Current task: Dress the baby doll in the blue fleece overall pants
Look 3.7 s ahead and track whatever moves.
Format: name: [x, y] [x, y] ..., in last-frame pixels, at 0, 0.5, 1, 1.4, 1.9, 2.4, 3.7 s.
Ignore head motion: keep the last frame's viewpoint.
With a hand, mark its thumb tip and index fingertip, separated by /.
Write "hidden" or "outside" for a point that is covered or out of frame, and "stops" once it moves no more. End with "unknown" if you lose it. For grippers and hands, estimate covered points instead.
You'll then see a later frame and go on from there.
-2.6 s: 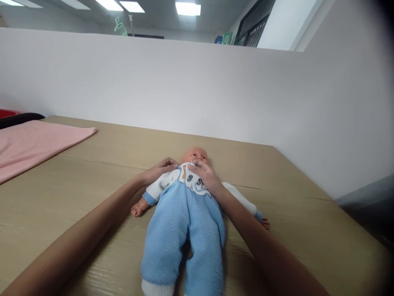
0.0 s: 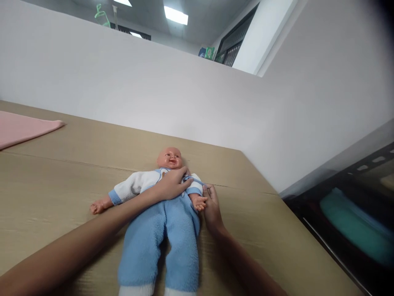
left hand: [193, 179]/[185, 180] [186, 173]/[183, 175] [180, 176]/[182, 172] [179, 175]/[181, 172] [183, 179]/[185, 176] [145, 194]/[145, 195] [144, 192]/[141, 196]

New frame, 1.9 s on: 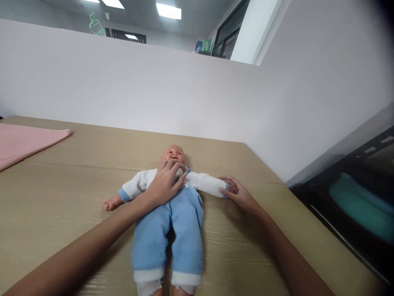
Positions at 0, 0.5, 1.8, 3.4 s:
left hand: [184, 174]/[186, 171] [150, 190]/[151, 191] [149, 188]/[147, 192] [193, 175]/[189, 173]
right hand: [219, 188]/[220, 179] [196, 194]/[193, 195] [195, 188]/[200, 192] [208, 194]/[207, 182]

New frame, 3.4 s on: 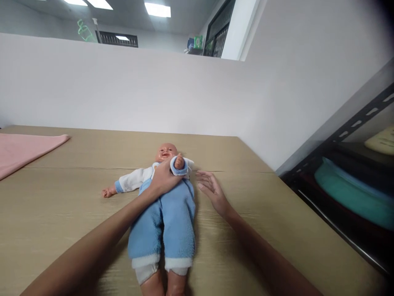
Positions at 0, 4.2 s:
baby doll in white top: [166, 191] [130, 185]
blue fleece overall pants: [164, 212] [125, 203]
left hand: [185, 169]/[181, 168] [128, 142]/[138, 147]
right hand: [199, 185]/[199, 175] [164, 200]/[165, 202]

